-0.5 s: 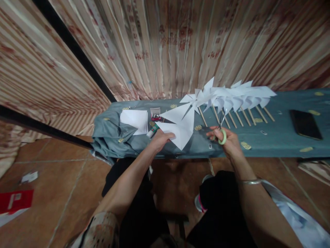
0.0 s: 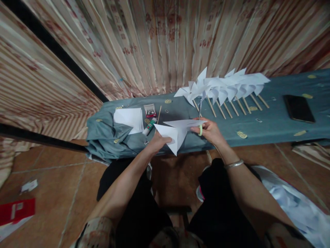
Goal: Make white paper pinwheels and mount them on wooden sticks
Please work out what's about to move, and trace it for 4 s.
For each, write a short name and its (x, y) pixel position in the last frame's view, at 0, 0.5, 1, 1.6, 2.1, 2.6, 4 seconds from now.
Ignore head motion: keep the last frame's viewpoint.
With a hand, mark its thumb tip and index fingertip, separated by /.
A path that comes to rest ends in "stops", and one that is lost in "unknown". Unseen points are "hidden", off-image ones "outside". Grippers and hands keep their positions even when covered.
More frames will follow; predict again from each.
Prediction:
white paper square with diagonal cuts: (178, 130) (180, 114) (169, 115) (161, 109) (165, 111) (166, 111) (166, 114)
scissors with light green handles: (200, 121) (197, 122) (188, 124) (181, 142) stops
left hand: (172, 140)/(173, 133) (170, 125)/(170, 122) (173, 128)/(169, 123) (165, 120)/(160, 116) (169, 122)/(166, 119) (171, 123)/(167, 120) (171, 124)/(168, 123)
right hand: (190, 129)/(192, 123) (186, 123)/(190, 122) (179, 123)/(184, 127) (176, 147)/(176, 148) (176, 144)/(176, 148) (175, 144)/(176, 147) (174, 147)/(177, 146)

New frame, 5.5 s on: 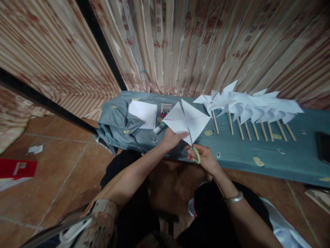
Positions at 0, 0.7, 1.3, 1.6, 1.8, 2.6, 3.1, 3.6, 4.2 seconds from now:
white paper square with diagonal cuts: (186, 121) (188, 121) (188, 122) (188, 123) (188, 123) (187, 124) (196, 129) (196, 130) (192, 129)
scissors with light green handles: (193, 147) (193, 147) (194, 147) (194, 147) (194, 147) (218, 151) (231, 145) (231, 143) (226, 141)
left hand: (188, 134)/(184, 130) (190, 136)/(184, 131) (190, 136)/(185, 133) (190, 136)/(185, 132) (190, 136)/(185, 131) (191, 134)/(187, 129) (199, 139)/(196, 135) (199, 143)/(193, 139) (191, 150)/(186, 149)
right hand: (185, 151)/(186, 151) (185, 151)/(186, 152) (185, 150)/(188, 153) (184, 150)/(188, 153) (184, 150)/(188, 153) (215, 155)/(219, 150) (229, 150)/(235, 150) (227, 145)/(233, 147) (225, 143)/(231, 144)

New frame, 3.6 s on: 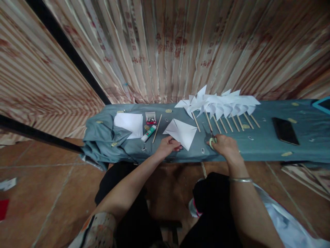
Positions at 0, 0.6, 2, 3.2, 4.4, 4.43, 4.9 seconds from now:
scissors with light green handles: (212, 139) (208, 138) hidden (203, 137) stops
green and white glue stick: (150, 132) (150, 132) (163, 131) (181, 132) (182, 135) (182, 135) (187, 135)
small white glue stick cap: (144, 138) (144, 138) (153, 137) (154, 135) (148, 135) stops
left hand: (184, 144)/(179, 142) (177, 152)/(174, 152) (159, 138)/(161, 131) (159, 138)/(158, 133) (149, 138)/(152, 131) stops
right hand: (209, 142)/(214, 142) (207, 140)/(213, 140) (185, 139)/(188, 136) (184, 125)/(181, 129) (186, 126)/(183, 131) (186, 126)/(183, 131) (192, 126)/(189, 130)

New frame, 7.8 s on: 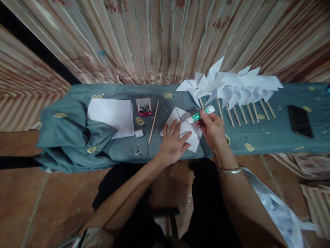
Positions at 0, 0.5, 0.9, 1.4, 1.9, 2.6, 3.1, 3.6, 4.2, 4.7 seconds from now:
green and white glue stick: (201, 114) (198, 120) (196, 119) (195, 119) (193, 119) (190, 121) (205, 117) (196, 119) stops
right hand: (200, 110)/(198, 115) (194, 118)/(197, 118) (191, 120)/(193, 120) (189, 121)/(192, 121) (187, 122)/(191, 122) (183, 126)/(187, 125) (198, 118)/(199, 119) (190, 121)/(191, 119) (190, 122)/(192, 121) (190, 123)/(194, 124)

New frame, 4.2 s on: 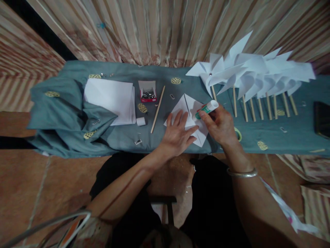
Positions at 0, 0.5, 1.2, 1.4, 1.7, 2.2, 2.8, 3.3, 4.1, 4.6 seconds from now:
green and white glue stick: (206, 110) (207, 111) (205, 112) (203, 113) (211, 109) (206, 109) (200, 111) (216, 110) (218, 115) (213, 115)
small white glue stick cap: (141, 121) (141, 121) (141, 121) (141, 121) (141, 121) (141, 121) (141, 121) (141, 121) (141, 122) (153, 123)
left hand: (194, 139)/(197, 128) (194, 140)/(198, 128) (193, 140)/(198, 128) (193, 139)/(198, 128) (193, 139)/(198, 128) (194, 139)/(197, 128) (193, 139)/(198, 128) (193, 139)/(197, 128) (146, 128)/(147, 115) (155, 127)/(155, 115)
right hand: (199, 112)/(201, 111) (199, 113)/(202, 115) (196, 114)/(199, 114) (199, 111)/(200, 114) (204, 109)/(206, 112) (198, 110)/(200, 111) (191, 116)/(196, 114) (208, 111)/(209, 111) (222, 109)/(219, 114) (221, 111)/(219, 116)

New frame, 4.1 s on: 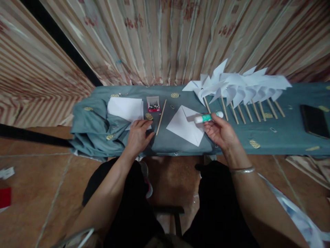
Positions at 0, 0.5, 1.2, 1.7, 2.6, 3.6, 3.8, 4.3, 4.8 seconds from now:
green and white glue stick: (208, 118) (204, 118) (194, 124) (192, 125) (185, 129) (164, 129) (152, 122) stops
small white glue stick cap: (148, 127) (158, 126) (176, 130) (177, 131) (174, 132) (154, 134) (142, 129) stops
left hand: (153, 132)/(153, 122) (160, 129)/(159, 121) (181, 136)/(179, 127) (181, 136)/(179, 128) (177, 136)/(177, 129) (160, 135)/(161, 130) (149, 129)/(149, 124) (149, 131)/(147, 126) (165, 138)/(166, 130)
right hand: (210, 113)/(210, 117) (208, 114)/(209, 119) (196, 120)/(195, 123) (194, 122)/(192, 123) (187, 127)/(186, 128) (167, 131)/(167, 130) (169, 128)/(168, 125) (191, 122)/(188, 120) (207, 125)/(203, 124)

